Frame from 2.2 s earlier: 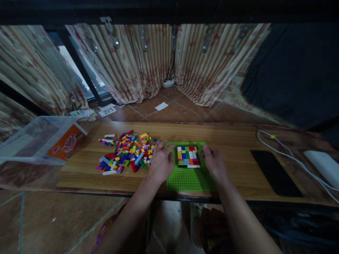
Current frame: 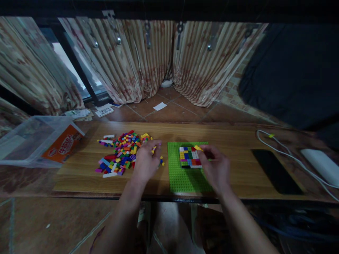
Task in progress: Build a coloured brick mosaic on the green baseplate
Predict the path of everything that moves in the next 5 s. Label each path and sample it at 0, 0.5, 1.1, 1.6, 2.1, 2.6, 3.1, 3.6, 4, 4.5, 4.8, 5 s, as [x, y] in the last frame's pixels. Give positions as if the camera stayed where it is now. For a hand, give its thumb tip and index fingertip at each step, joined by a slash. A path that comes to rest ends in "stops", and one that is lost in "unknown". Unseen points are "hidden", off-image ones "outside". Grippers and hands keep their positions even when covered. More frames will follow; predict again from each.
yellow brick: [198, 148] [196, 152] [196, 153] stops
yellow brick: hidden hidden hidden hidden hidden hidden hidden hidden [163, 143] [195, 154] [196, 157] [203, 157]
left hand: [159, 147]/[163, 143] [191, 161]/[194, 156] [190, 162]/[195, 154] [190, 162]/[196, 156] [188, 162]/[191, 156] [170, 153]/[174, 152] [129, 149]/[133, 148] [135, 150]/[135, 149] [164, 145]/[165, 145] [198, 157]/[196, 153] [203, 160]/[200, 156] [200, 159]/[198, 155]
right hand: [199, 150]/[198, 148] [197, 154]/[196, 154] [206, 150]/[204, 151] [197, 151]/[199, 154] [196, 152]/[198, 154] [201, 149]/[201, 154] [201, 150]/[201, 154] [201, 149]/[201, 153] [209, 145]/[207, 147] [197, 163]/[195, 154] [197, 166]/[194, 157] [203, 162]/[201, 154]

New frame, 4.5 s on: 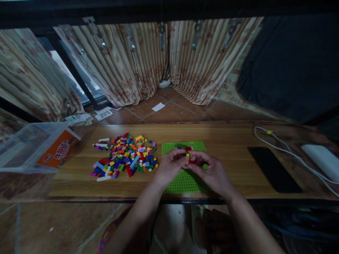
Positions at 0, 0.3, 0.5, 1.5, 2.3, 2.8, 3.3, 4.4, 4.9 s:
yellow brick: [188, 155] [189, 158] [196, 157] [195, 155] stops
left hand: [190, 158]/[188, 154] [194, 161]/[192, 157] [192, 160]/[191, 156] [188, 162]/[194, 159] [188, 163]/[192, 158] [188, 164]/[193, 161] [166, 148]/[168, 146] [98, 145]/[101, 143] [99, 145]/[100, 143]
right hand: [188, 164]/[187, 155] [189, 167]/[186, 158] [195, 163]/[194, 155] [193, 161]/[192, 152] [196, 157]/[194, 153] [192, 155]/[194, 156] [213, 145]/[210, 149] [143, 172]/[140, 167] [140, 168]/[135, 162]

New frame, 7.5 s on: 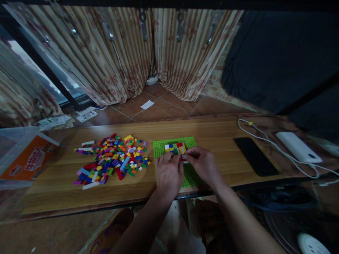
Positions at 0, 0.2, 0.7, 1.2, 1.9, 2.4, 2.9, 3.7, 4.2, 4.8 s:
left hand: [180, 163]/[180, 159] [181, 162]/[182, 159] [181, 164]/[182, 159] [181, 165]/[183, 160] [182, 165]/[183, 160] [182, 166]/[183, 161] [182, 167]/[183, 161] [150, 154]/[155, 151] [132, 160]/[138, 154] [140, 154]/[143, 153]
right hand: [185, 155]/[185, 155] [185, 154]/[186, 157] [185, 153]/[185, 158] [186, 157]/[184, 158] [186, 156]/[185, 159] [186, 151]/[188, 153] [183, 152]/[185, 154] [192, 142]/[192, 149] [187, 143]/[187, 149] [190, 142]/[190, 147]

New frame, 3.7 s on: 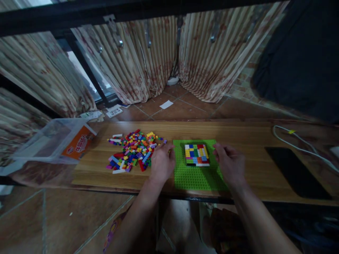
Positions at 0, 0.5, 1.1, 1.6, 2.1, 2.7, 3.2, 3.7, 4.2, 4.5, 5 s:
small dark blue brick: hidden hidden [158, 148] [201, 156] [212, 156] [209, 160] stops
left hand: [170, 151]/[175, 149] [154, 154]/[158, 150] [162, 150]/[164, 149] [204, 158]/[203, 157] [197, 157]/[199, 153] [206, 175]/[212, 168] [207, 173]/[211, 163] [209, 174]/[212, 164] [209, 175]/[214, 167] [204, 171]/[210, 167] [160, 154]/[163, 155]
right hand: [216, 144]/[214, 151] [210, 145]/[209, 151] [214, 144]/[213, 149] [203, 161]/[201, 155] [212, 161]/[208, 154] [212, 165]/[206, 158] [211, 161]/[206, 157] [208, 158]/[207, 156] [206, 158]/[207, 159] [207, 158]/[208, 158] [218, 147]/[218, 151]

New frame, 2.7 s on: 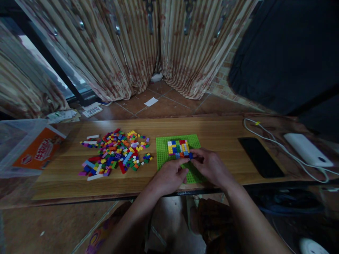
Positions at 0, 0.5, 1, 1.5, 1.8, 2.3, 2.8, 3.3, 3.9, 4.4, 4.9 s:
left hand: [188, 170]/[193, 163] [188, 168]/[192, 158] [190, 169]/[193, 159] [190, 170]/[195, 162] [186, 166]/[191, 162] [142, 154]/[145, 154] unknown
right hand: [193, 160]/[188, 153] [192, 156]/[188, 153] [190, 153]/[189, 151] [188, 154]/[189, 155] [188, 154]/[189, 154] [198, 142]/[198, 146] [195, 145]/[194, 147] [192, 145]/[191, 147] [193, 145]/[191, 147] stops

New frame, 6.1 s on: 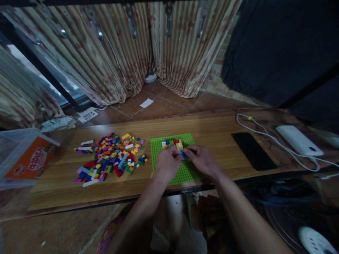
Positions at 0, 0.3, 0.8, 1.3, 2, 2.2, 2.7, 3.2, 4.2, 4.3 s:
small dark green brick: hidden hidden hidden hidden hidden hidden hidden [156, 153] [176, 141] [174, 141]
left hand: [179, 156]/[181, 157] [179, 156]/[180, 157] [162, 149]/[165, 152] [132, 145]/[136, 146] [115, 149]/[121, 148] [118, 149]/[123, 149] [123, 149]/[129, 150] [135, 149]/[139, 150] [156, 152]/[159, 150] [157, 152]/[160, 151]
right hand: [183, 150]/[182, 154] [182, 153]/[182, 153] [184, 150]/[185, 148] [178, 154]/[180, 143] [147, 167]/[142, 168] [142, 167]/[137, 167] [140, 168]/[136, 168] [158, 154]/[153, 153] [179, 142]/[175, 141] [177, 142]/[174, 141]

